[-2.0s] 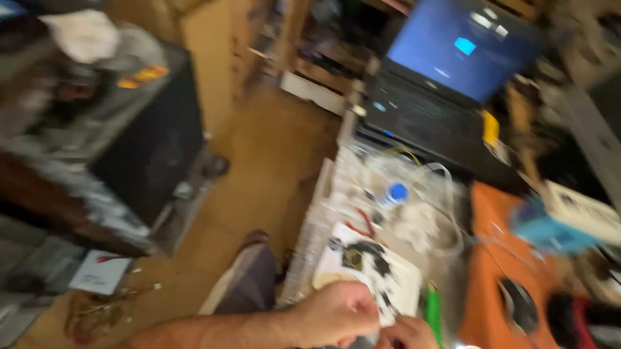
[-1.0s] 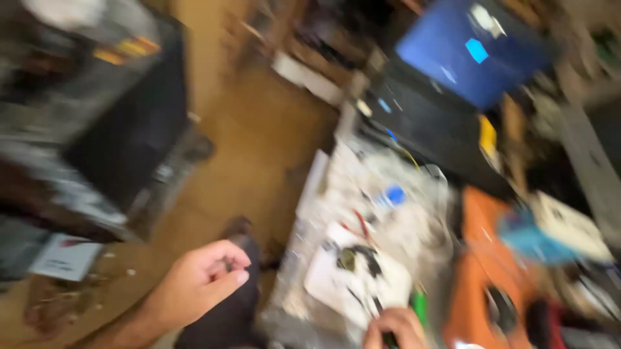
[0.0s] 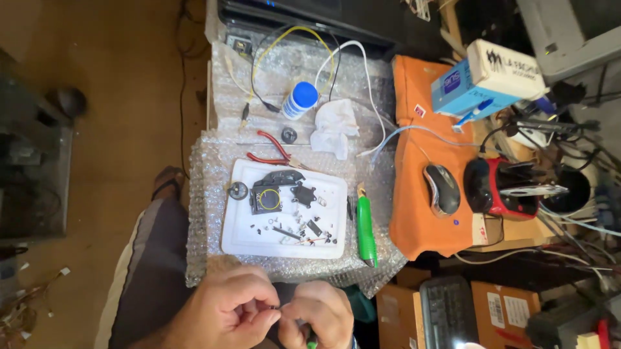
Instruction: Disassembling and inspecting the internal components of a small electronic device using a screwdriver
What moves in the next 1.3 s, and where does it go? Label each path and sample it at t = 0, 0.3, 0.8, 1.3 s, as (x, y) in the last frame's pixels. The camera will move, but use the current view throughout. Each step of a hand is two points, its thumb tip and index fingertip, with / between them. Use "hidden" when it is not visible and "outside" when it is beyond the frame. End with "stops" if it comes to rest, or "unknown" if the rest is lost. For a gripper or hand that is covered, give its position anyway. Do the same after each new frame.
green and black precision screwdriver: (310, 340) (308, 327) (323, 293) (337, 272)
left hand: (277, 307)/(272, 312) (274, 299)/(273, 302) (241, 244)/(247, 240) (238, 230)/(241, 230)
right hand: (280, 315)/(287, 310) (280, 302)/(287, 297) (301, 274)/(305, 270) (319, 256)/(320, 251)

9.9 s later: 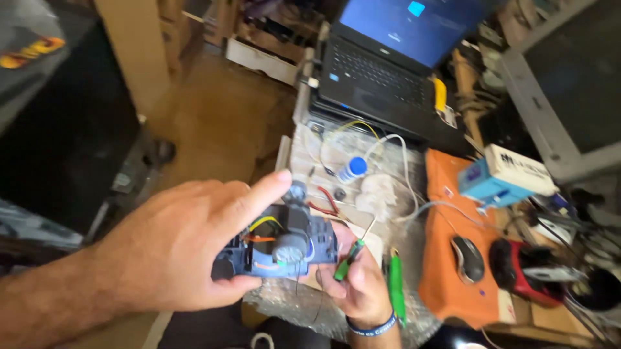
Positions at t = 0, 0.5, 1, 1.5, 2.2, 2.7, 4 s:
green and black precision screwdriver: (351, 255) (397, 322) (410, 336) (359, 318) (385, 314) (401, 314) (403, 299)
black toy car chassis with circuit board: (281, 242) (339, 292) (358, 287) (317, 283) (237, 292) (239, 296) (248, 312)
left hand: (255, 280)/(282, 178) (306, 324)/(362, 225) (334, 313)/(336, 209) (282, 275)/(282, 263) (209, 276)/(215, 266) (217, 276)/(221, 268) (222, 294)/(226, 286)
right hand: (355, 271)/(296, 228) (380, 345)/(371, 285) outside/(401, 304) (329, 330)/(353, 298) (380, 314)/(364, 312) (400, 319)/(398, 313) (409, 301)/(415, 304)

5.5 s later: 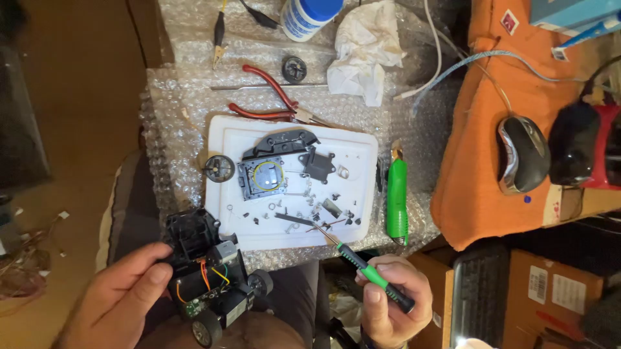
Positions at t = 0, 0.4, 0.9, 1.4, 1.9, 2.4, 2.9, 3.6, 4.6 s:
green and black precision screwdriver: (367, 270) (380, 261) (391, 245) (386, 261) (388, 257) (380, 246) (408, 240) (430, 253) (384, 259)
black toy car chassis with circuit board: (209, 276) (204, 276) (203, 274) (203, 273) (205, 276) (207, 276) (210, 273) (214, 267) (219, 245)
left hand: (163, 270)/(172, 249) (157, 272)/(162, 249) (156, 273)/(159, 249) (158, 275)/(162, 246) (160, 277)/(163, 250) (160, 279)/(165, 251) (166, 276)/(171, 249) (173, 266)/(178, 244) (170, 253)/(175, 226)
right hand: (372, 286)/(383, 271) (384, 277)/(394, 261) (400, 259)/(404, 247) (393, 273)/(398, 260) (395, 269)/(401, 255) (387, 259)/(394, 247) (430, 252)/(420, 241) (462, 268)/(446, 256) (410, 274)/(395, 262)

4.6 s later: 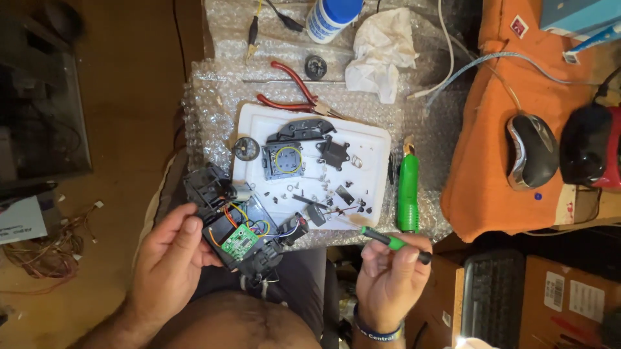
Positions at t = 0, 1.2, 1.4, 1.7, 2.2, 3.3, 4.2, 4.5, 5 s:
green and black precision screwdriver: (388, 240) (418, 260) (423, 261) (434, 267) (468, 282) (456, 278) (449, 277) (447, 272) (438, 268)
black toy car chassis with circuit board: (236, 225) (229, 232) (236, 235) (268, 219) (371, 142) (370, 145) (366, 157) (366, 158) (368, 167)
left hand: (193, 228)/(199, 206) (183, 223)/(194, 209) (188, 222)/(205, 210) (216, 202)/(235, 199) (342, 122)/(346, 134) (344, 136)/(345, 140) (337, 152)/(318, 178) (340, 157)/(307, 167) (334, 142)/(301, 161)
right hand: (412, 254)/(398, 244) (447, 277)/(429, 264) (451, 279)/(431, 266) (463, 285)/(441, 271) (496, 303)/(471, 289) (484, 296)/(464, 280) (476, 295)/(458, 277) (474, 290)/(454, 277) (466, 288)/(446, 271)

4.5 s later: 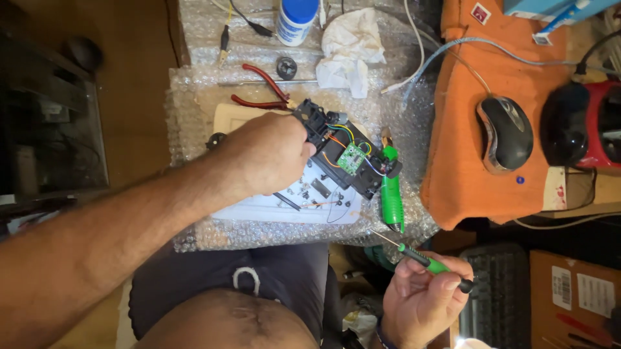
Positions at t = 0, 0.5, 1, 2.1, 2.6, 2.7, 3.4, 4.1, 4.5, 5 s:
green and black precision screwdriver: (429, 263) (417, 257) (369, 228) (353, 245) (356, 247) (355, 246) (354, 249) (359, 246) (365, 250) (355, 162)
left hand: (314, 149)/(284, 162) (299, 132)/(269, 151) (275, 224)/(275, 203) (285, 217)/(274, 222) (283, 214)/(268, 225) (275, 220)/(273, 224) (275, 224)/(278, 224) (272, 224)/(272, 226) (272, 218)/(270, 220) (266, 97)/(276, 103)
right hand: (454, 280)/(437, 268) (443, 276)/(427, 262) (393, 239)/(382, 228) (366, 256)/(373, 244) (369, 259)/(376, 248) (367, 260)/(375, 245) (366, 263)/(373, 251) (372, 262)/(381, 248) (365, 262)/(389, 251) (348, 171)/(375, 170)

